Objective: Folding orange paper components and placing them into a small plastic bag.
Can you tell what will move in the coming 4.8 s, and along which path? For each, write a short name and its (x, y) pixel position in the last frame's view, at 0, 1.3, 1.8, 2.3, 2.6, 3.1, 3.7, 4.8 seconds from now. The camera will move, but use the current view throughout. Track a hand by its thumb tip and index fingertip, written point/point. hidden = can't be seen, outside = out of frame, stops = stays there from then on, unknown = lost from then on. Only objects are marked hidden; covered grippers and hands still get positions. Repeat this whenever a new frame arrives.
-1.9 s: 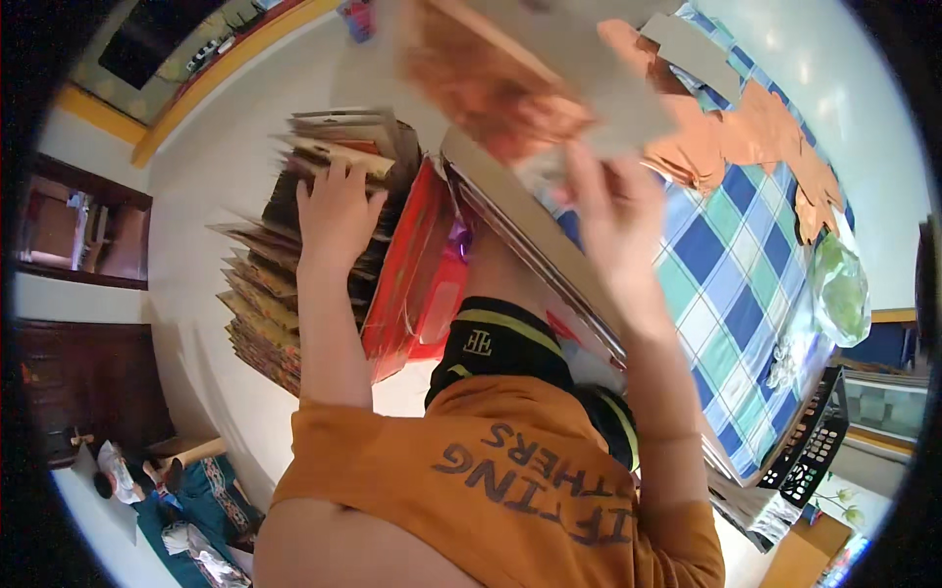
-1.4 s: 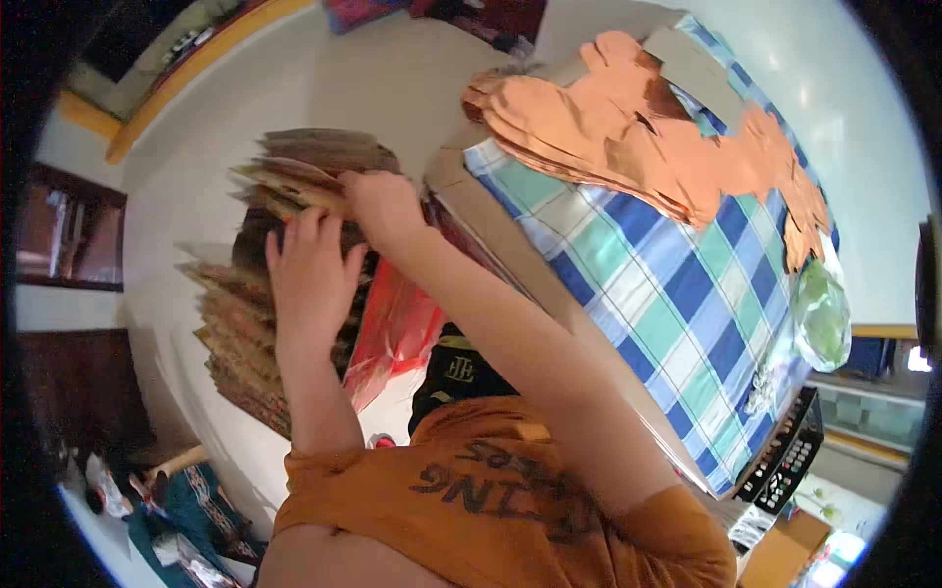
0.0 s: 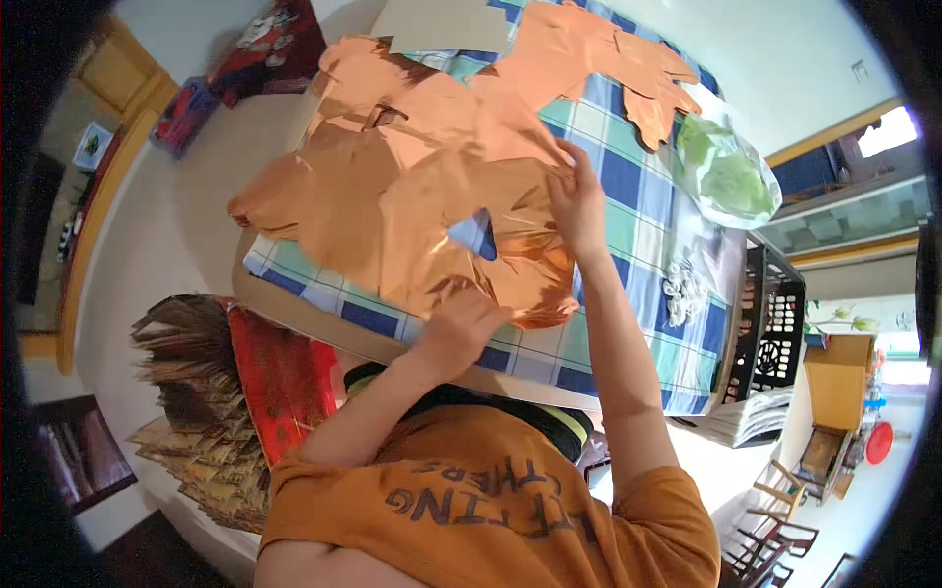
large orange foil shape with triangular hole: (442, 228) (549, 224) (551, 214) (550, 220) (550, 221) (544, 227) (575, 240) (577, 237)
orange foil shape with prongs: (652, 85) (652, 85) (652, 85) (652, 85) (652, 85) (652, 85) (669, 91) (742, 71)
L-shaped orange foil piece: (552, 56) (561, 52) (553, 59) (559, 78) (581, 66) (546, 55) (560, 56) (560, 56)
left hand: (497, 326)/(506, 316) (562, 242)/(568, 228) (557, 237)/(561, 216) (563, 250)/(566, 228) (560, 250)/(562, 231) (560, 255)/(565, 234) (591, 207)/(599, 193) (634, 156)/(637, 127)
right hand: (555, 179)/(568, 148) (551, 86)/(557, 70) (599, 75)/(600, 70) (614, 70)/(607, 56) (605, 28)/(600, 22) (555, 51)/(560, 45) (640, 115)/(650, 119) (708, 75)/(713, 84)

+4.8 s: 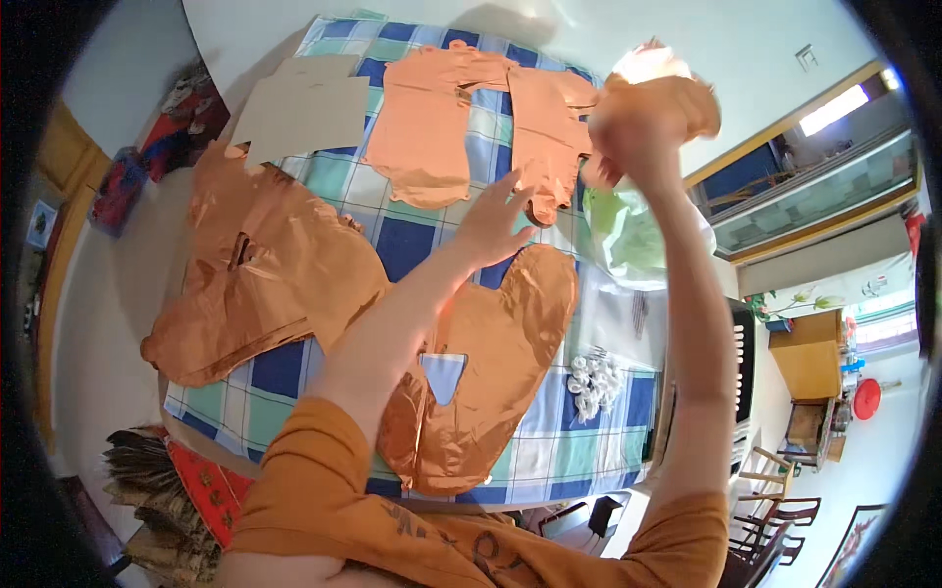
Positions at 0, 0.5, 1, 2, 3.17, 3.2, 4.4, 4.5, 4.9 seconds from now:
large orange foil shape with triangular hole: (468, 335) (414, 334) (357, 365) stops
orange foil shape with prongs: (658, 100) (484, 262) (459, 337) (460, 339) (459, 352) stops
L-shaped orange foil piece: (427, 118) (427, 118) (427, 118) (427, 118) (435, 106) (423, 107) (507, 200) (471, 247) (468, 302)
left hand: (528, 228)/(529, 192) (400, 364)/(405, 329) (406, 359)/(408, 326) (401, 371)/(400, 336) (410, 140)/(410, 164) (407, 142)/(408, 168) (465, 169)/(471, 165) (458, 234)/(466, 227) (429, 389)/(427, 354)
right hand: (613, 114)/(621, 121) (472, 399)/(473, 393) (498, 354)/(506, 325) (497, 372)/(507, 342) (435, 160)/(451, 157) (428, 164)/(447, 160) (561, 194)/(536, 188) (547, 198)/(513, 188) (531, 225)/(529, 223)

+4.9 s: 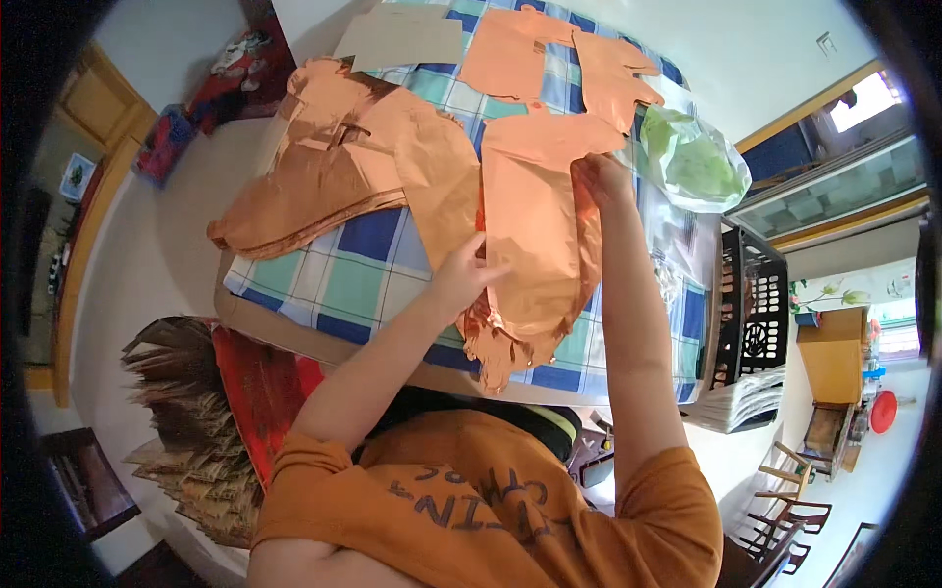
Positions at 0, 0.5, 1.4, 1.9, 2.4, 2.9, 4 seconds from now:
orange foil shape with prongs: (587, 243) (587, 243) hidden hidden (584, 272) (589, 268) (553, 247)
L-shaped orange foil piece: (534, 206) (522, 233) (523, 249) (524, 249) (534, 243) (535, 237) (537, 205)
left hand: (505, 266)/(501, 240) (487, 295)/(478, 257) (455, 289)/(452, 283) (459, 293)/(458, 289) (522, 308)/(531, 268) (521, 314)/(528, 276) (547, 242)/(554, 218)
right hand: (583, 155)/(581, 154) (595, 181)/(598, 168) (577, 314)/(572, 307) (571, 319)/(564, 314) (600, 247)/(611, 240) (600, 239)/(608, 245) (546, 272)/(544, 244)

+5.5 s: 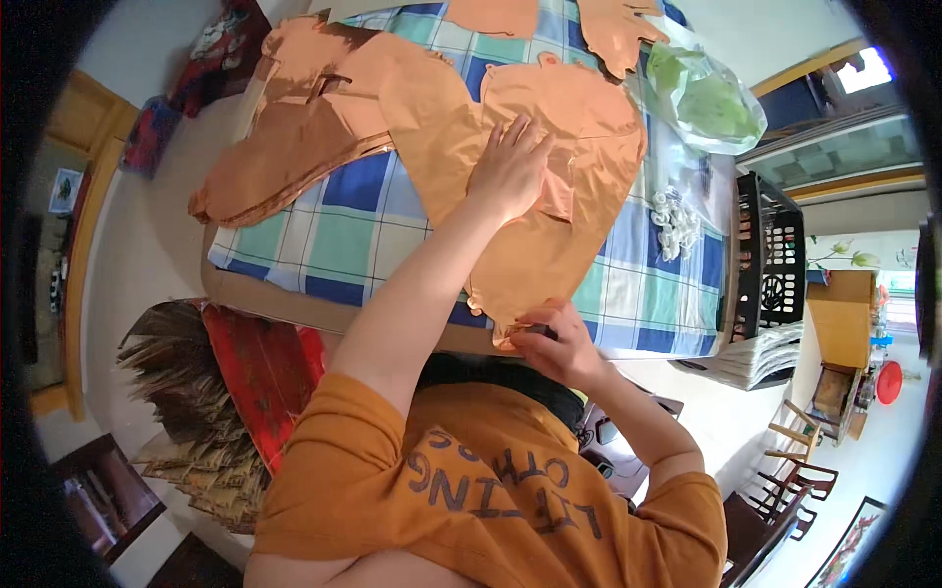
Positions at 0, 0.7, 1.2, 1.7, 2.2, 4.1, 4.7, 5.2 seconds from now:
orange foil shape with prongs: (555, 191) (555, 188) (555, 192) (555, 195) (576, 196) (559, 189) (558, 210) (547, 194)
L-shaped orange foil piece: (542, 140) (551, 135) (549, 131) (548, 126) (576, 126) (545, 118) (539, 117) (529, 116)
right hand: (522, 352)/(516, 340) (568, 265)/(572, 250) (612, 99)/(620, 95) (609, 94)/(613, 93) (620, 97)/(630, 90) (578, 124)/(594, 122) (573, 149)/(574, 125) (567, 150)/(565, 126)

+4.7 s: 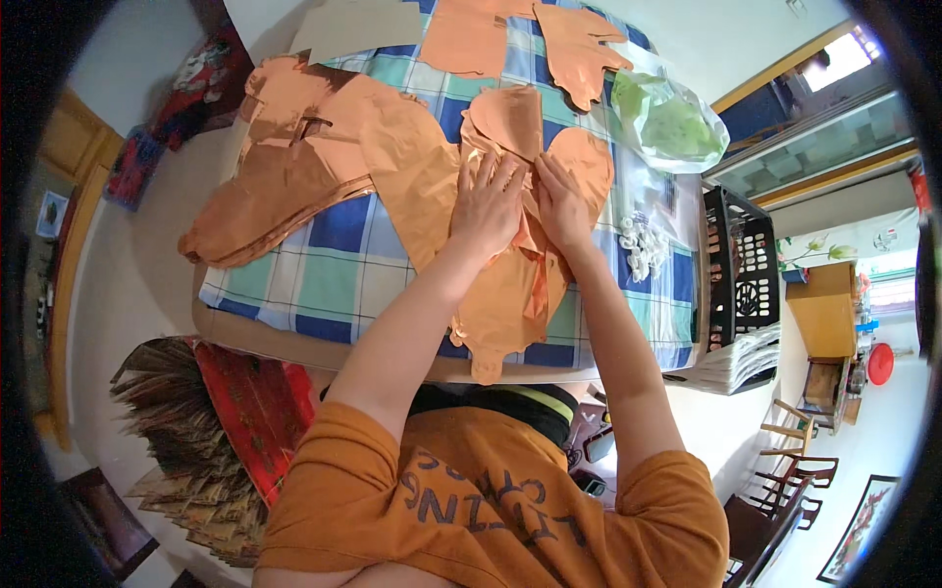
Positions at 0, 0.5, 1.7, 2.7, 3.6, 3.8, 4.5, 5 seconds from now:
large orange foil shape with triangular hole: (430, 188) (430, 188) (430, 188) (430, 188) (430, 188) (430, 188) (488, 238) (479, 239)
orange foil shape with prongs: (530, 243) (519, 228) (515, 224) (505, 225) (522, 239) (523, 240) (530, 230) hidden
L-shaped orange foil piece: (508, 154) (499, 154) (494, 165) (492, 160) (497, 155) (496, 152) (496, 141) (491, 140)
left hand: (519, 194)/(519, 166) (506, 197)/(507, 175) (520, 306)/(530, 289) (525, 133)/(527, 114) (521, 203)/(522, 170) stops
right hand: (541, 183)/(541, 160) (535, 184)/(533, 161) (527, 186)/(532, 161) (523, 187)/(529, 162) (529, 187)/(531, 163) (533, 186)/(535, 161) (588, 198)/(598, 201) (557, 188)/(557, 163)

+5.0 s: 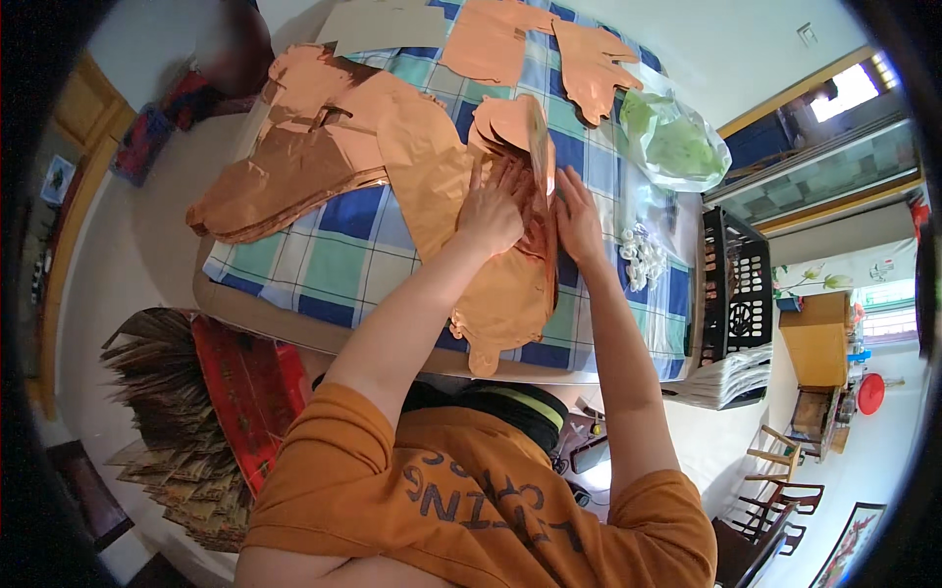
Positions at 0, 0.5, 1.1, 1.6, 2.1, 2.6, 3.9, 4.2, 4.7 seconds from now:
large orange foil shape with triangular hole: (486, 235) (491, 240) (497, 246) (496, 253) (499, 254) (503, 255) (490, 245) (504, 247) (507, 242)
left hand: (524, 206)/(527, 170) (522, 207)/(528, 170) (518, 184)/(520, 169) (516, 233)/(521, 209) (515, 228)/(521, 209) (516, 235)/(521, 211) (403, 205)/(400, 189) (487, 187)/(485, 167) (500, 183)/(497, 163)
right hand: (563, 195)/(564, 172) (546, 208)/(542, 178) (537, 214)/(535, 186) (535, 207)/(534, 178) (570, 312)/(545, 288) (556, 215)/(548, 191) unknown

